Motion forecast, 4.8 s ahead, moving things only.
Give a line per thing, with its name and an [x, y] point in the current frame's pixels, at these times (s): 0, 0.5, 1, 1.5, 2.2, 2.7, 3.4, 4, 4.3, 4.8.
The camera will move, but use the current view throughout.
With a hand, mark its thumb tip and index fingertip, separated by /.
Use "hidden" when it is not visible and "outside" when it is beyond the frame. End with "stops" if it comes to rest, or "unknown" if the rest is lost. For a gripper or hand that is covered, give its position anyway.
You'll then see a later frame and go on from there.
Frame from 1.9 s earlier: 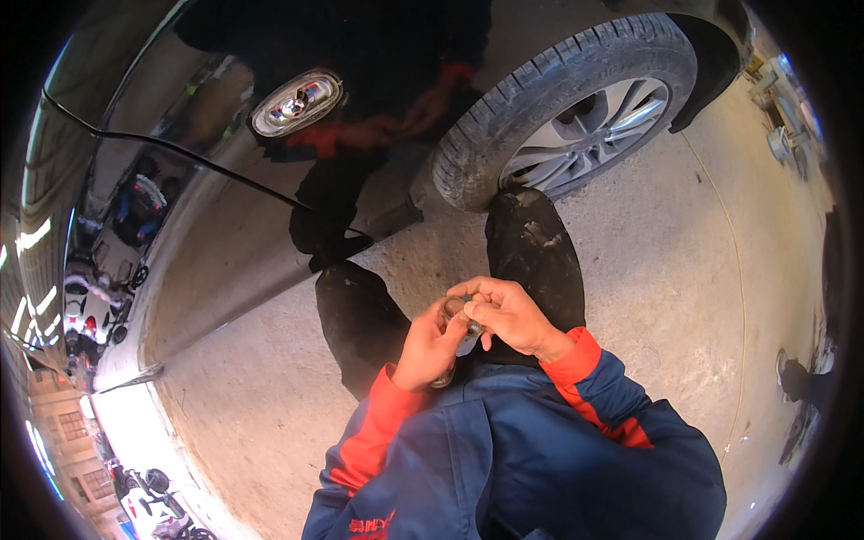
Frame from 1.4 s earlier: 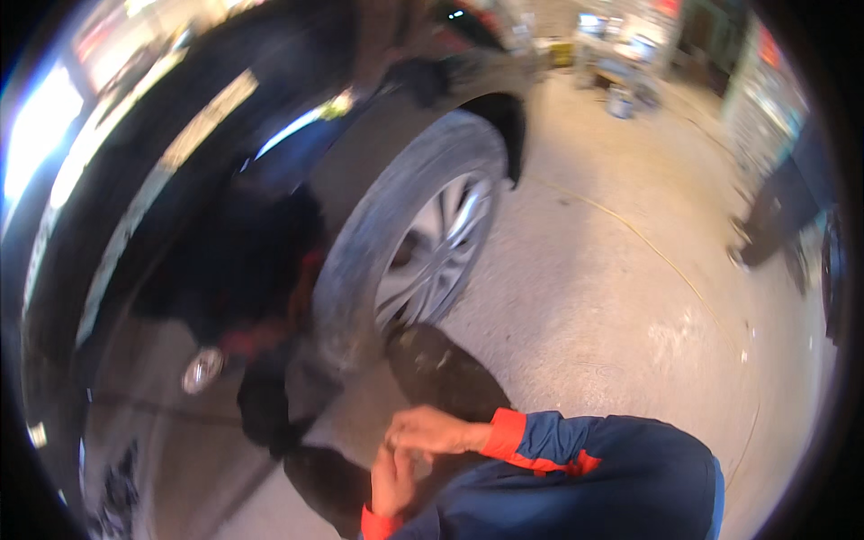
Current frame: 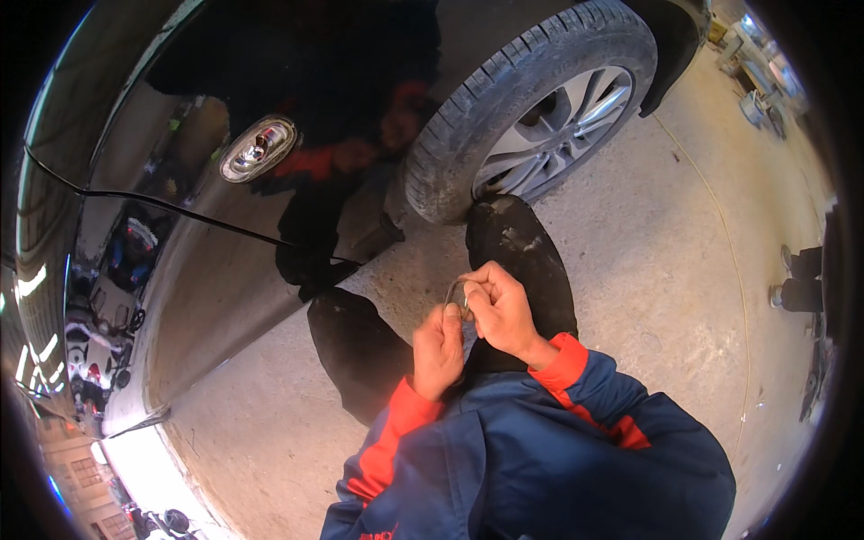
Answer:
left hand: [452, 306]/[464, 318] [455, 305]/[470, 304] [456, 314]/[467, 316] [454, 313]/[464, 305] [454, 310]/[465, 301] [460, 317]/[470, 309] [436, 303]/[470, 312] [449, 310]/[437, 287] [428, 308]/[445, 307] [446, 316]/[459, 309]
right hand: [465, 285]/[465, 290] [468, 285]/[468, 286] [460, 301]/[457, 297] [454, 300]/[447, 301] [455, 297]/[453, 304] [454, 300]/[445, 299] [451, 309]/[448, 307] [458, 312]/[437, 282] [455, 304]/[443, 295] [451, 311]/[457, 309]

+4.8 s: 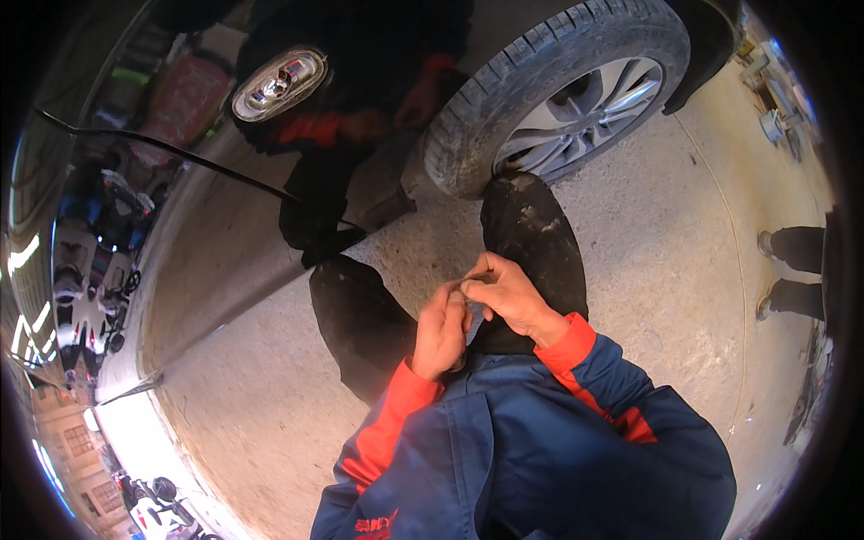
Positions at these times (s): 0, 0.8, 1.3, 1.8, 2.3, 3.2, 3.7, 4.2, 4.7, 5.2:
clear oval side marker lens: [463, 288] [457, 292] [458, 291] [462, 292] [466, 288] [448, 292] stops
left hand: [457, 292]/[470, 285] [439, 286]/[450, 295] [445, 289]/[459, 283] [452, 291]/[462, 284] [463, 298]/[465, 279] [433, 298]/[441, 287] [455, 304]/[456, 299] [441, 294]/[445, 288] stops
right hand: [462, 286]/[468, 285] [463, 286]/[450, 280] [459, 282]/[452, 282] [460, 283]/[460, 282] [462, 289]/[462, 280] [467, 283]/[454, 283] [463, 297]/[484, 304] [454, 242]/[458, 240] [348, 111]/[354, 128] [346, 92]/[342, 111]

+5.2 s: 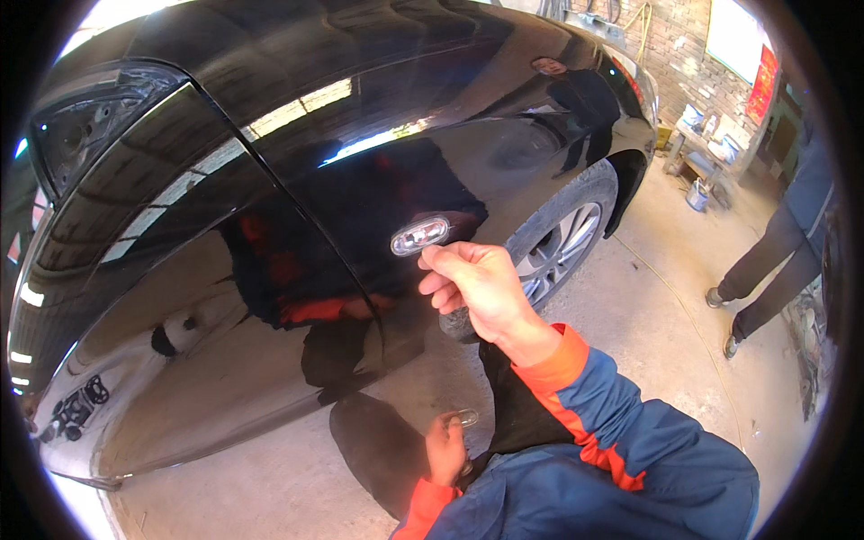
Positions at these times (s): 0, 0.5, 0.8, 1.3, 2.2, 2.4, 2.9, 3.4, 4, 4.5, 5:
right hand: [431, 249]/[421, 262] [440, 247]/[428, 251] [442, 263]/[445, 236] [434, 247]/[415, 233] [425, 252]/[411, 234] [425, 248]/[410, 234] [456, 248]/[445, 221] [460, 246]/[461, 221] [459, 238]/[463, 233] [461, 236]/[468, 232] [466, 224]/[468, 221]

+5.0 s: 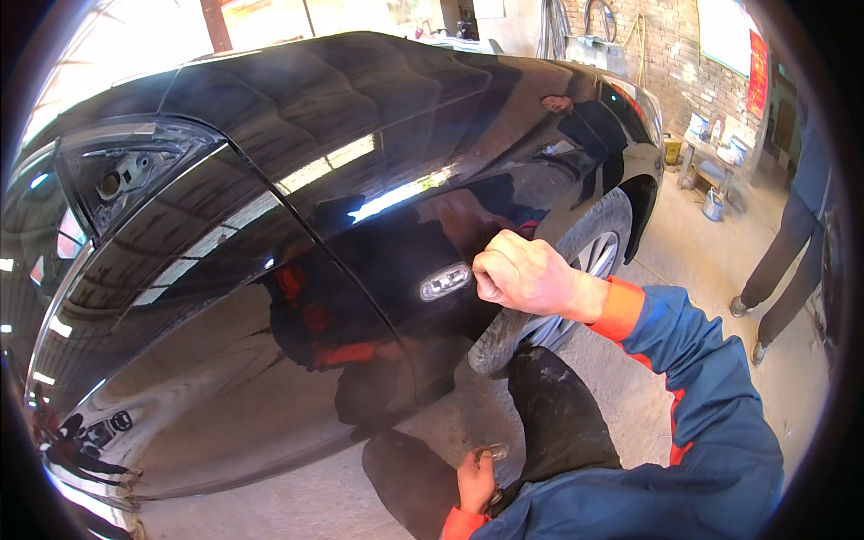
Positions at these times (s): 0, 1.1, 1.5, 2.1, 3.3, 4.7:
clear oval side marker lens: [493, 452] [495, 452] [495, 452] [497, 453] [503, 451] [516, 451]
left hand: [488, 452]/[491, 450] [491, 451]/[495, 450] [490, 451]/[495, 450] [493, 452]/[497, 449] [497, 451]/[499, 448] [510, 453]/[515, 448]
right hand: [486, 266]/[487, 264] [481, 279]/[481, 271] [483, 274]/[487, 270] [491, 261]/[496, 252] [449, 294]/[444, 272] [460, 288]/[442, 273]

